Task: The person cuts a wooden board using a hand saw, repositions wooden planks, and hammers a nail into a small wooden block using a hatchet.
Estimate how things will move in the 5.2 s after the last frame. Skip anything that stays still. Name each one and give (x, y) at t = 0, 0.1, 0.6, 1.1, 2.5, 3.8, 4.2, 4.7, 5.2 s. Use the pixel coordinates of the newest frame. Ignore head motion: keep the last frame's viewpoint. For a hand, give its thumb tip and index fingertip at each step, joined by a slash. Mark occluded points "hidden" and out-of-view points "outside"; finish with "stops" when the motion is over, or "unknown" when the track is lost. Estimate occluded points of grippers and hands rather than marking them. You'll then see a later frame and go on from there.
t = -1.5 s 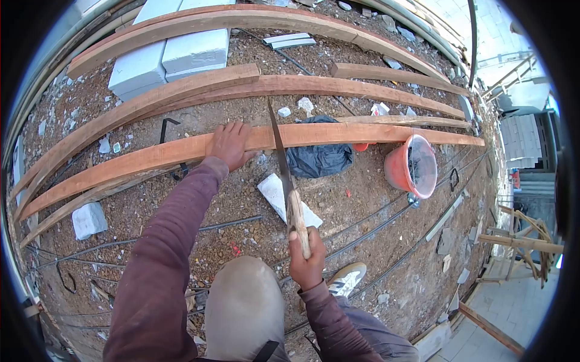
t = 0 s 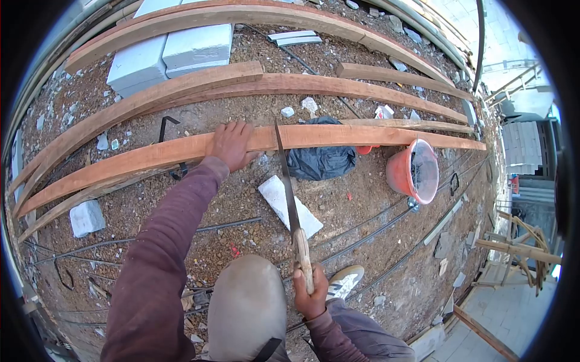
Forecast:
hand saw with wooden handle: (294, 215) (293, 222) (286, 183) (284, 164) (289, 211) (293, 224) (294, 223) (293, 210) (287, 172)
right hand: (295, 273)/(299, 275) (294, 270)/(297, 272) (287, 233)/(291, 237) (283, 211)/(289, 220) (287, 266)/(293, 265) (290, 276)/(296, 278) (292, 275)/(297, 275) (293, 268)/(298, 272) (288, 224)/(292, 224)

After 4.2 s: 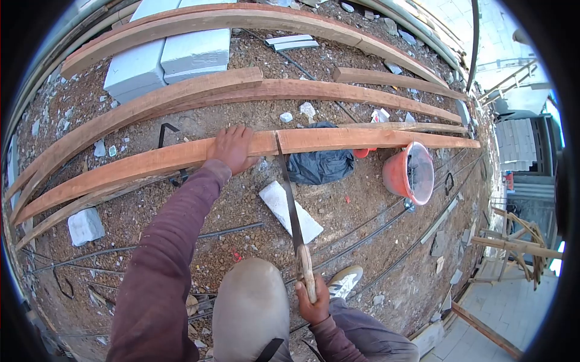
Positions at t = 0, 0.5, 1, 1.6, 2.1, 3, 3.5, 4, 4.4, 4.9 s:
hand saw with wooden handle: (296, 228) (296, 216) (290, 179) (301, 221) (299, 217) (290, 187) (289, 183) (296, 215) (294, 212) (298, 232)
right hand: (296, 278)/(301, 279) (298, 272)/(303, 276) (292, 230)/(296, 229) (306, 278)/(309, 280) (301, 274)/(306, 275) (295, 241)/(303, 250) (289, 233)/(296, 238) (300, 274)/(304, 273) (297, 271)/(302, 272) (298, 285)/(303, 284)

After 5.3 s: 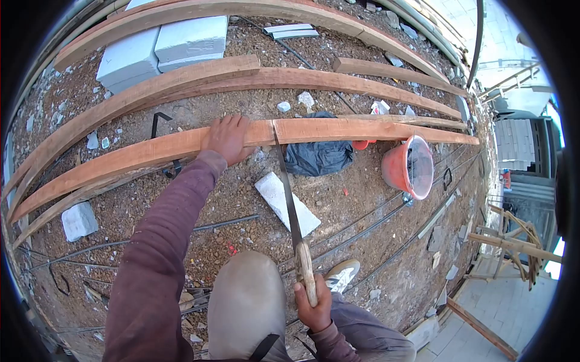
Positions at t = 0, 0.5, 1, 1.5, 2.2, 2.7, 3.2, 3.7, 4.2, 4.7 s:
hand saw with wooden handle: (295, 224) (295, 217) (287, 176) (283, 165) (289, 195) (284, 165) (289, 194) (293, 223) (292, 206) (288, 163)
right hand: (294, 282)/(302, 285) (297, 274)/(301, 271) (286, 228)/(291, 229) (284, 218)/(288, 222) (290, 251)/(296, 250) (283, 222)/(291, 226) (290, 249)/(295, 251) (293, 273)/(299, 274) (292, 265)/(299, 268) (293, 217)/(300, 228)

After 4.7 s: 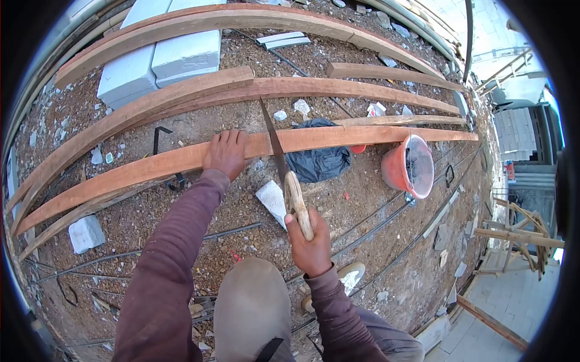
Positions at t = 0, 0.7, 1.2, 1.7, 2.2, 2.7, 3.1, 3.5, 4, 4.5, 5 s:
hand saw with wooden handle: (284, 170) (299, 219) (291, 195) (285, 173) (293, 193) (301, 216) (295, 199) (297, 205) (300, 222) (285, 174) (286, 175)
right hand: (290, 223)/(299, 233) (305, 272)/(312, 277) (294, 246)/(302, 251) (292, 232)/(298, 236) (301, 252)/(306, 252) (310, 280)/(315, 278) (304, 258)/(310, 261) (307, 267)/(312, 269) (307, 280)/(311, 280) (290, 226)/(296, 230) (293, 226)/(302, 235)

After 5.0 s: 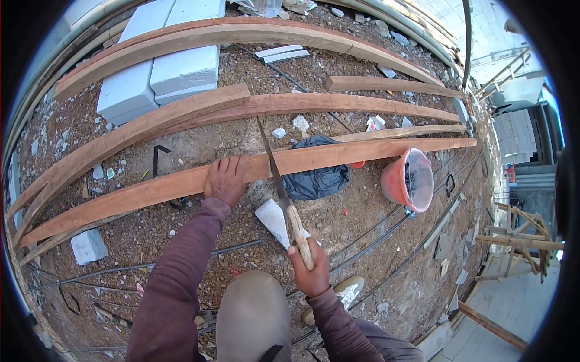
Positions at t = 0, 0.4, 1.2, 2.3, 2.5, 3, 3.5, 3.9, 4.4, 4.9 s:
hand saw with wooden handle: (284, 197) (288, 210) (282, 198) (286, 215) (287, 222) (294, 247) (289, 227) (288, 223) (278, 187) (282, 204)
long reddish wooden board: (256, 167) (256, 167) (255, 161) (255, 158) stops
right hand: (291, 248)/(300, 256) (293, 265)/(301, 270) (287, 248)/(295, 255) (291, 267)/(299, 272) (291, 276)/(295, 277) (296, 293)/(302, 294) (293, 280)/(300, 284) (293, 275)/(301, 281) (282, 242)/(288, 246) (283, 252)/(291, 259)

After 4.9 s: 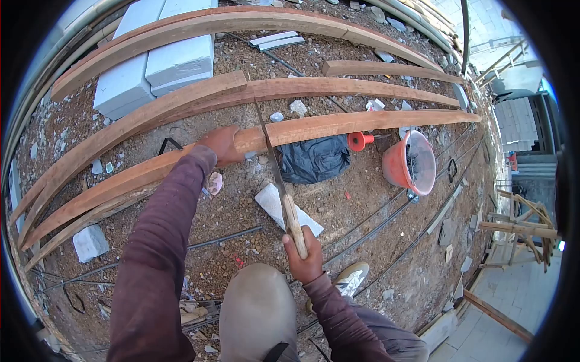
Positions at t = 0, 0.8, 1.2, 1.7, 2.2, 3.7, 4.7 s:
hand saw with wooden handle: (281, 186) (283, 189) (284, 193) (293, 225) (286, 199) (291, 216) (277, 173)
right hand: (284, 235)/(292, 242) (286, 241)/(293, 245) (290, 246)/(298, 252) (301, 274)/(307, 279) (291, 251)/(299, 256) (296, 269)/(301, 270) (286, 228)/(295, 236)

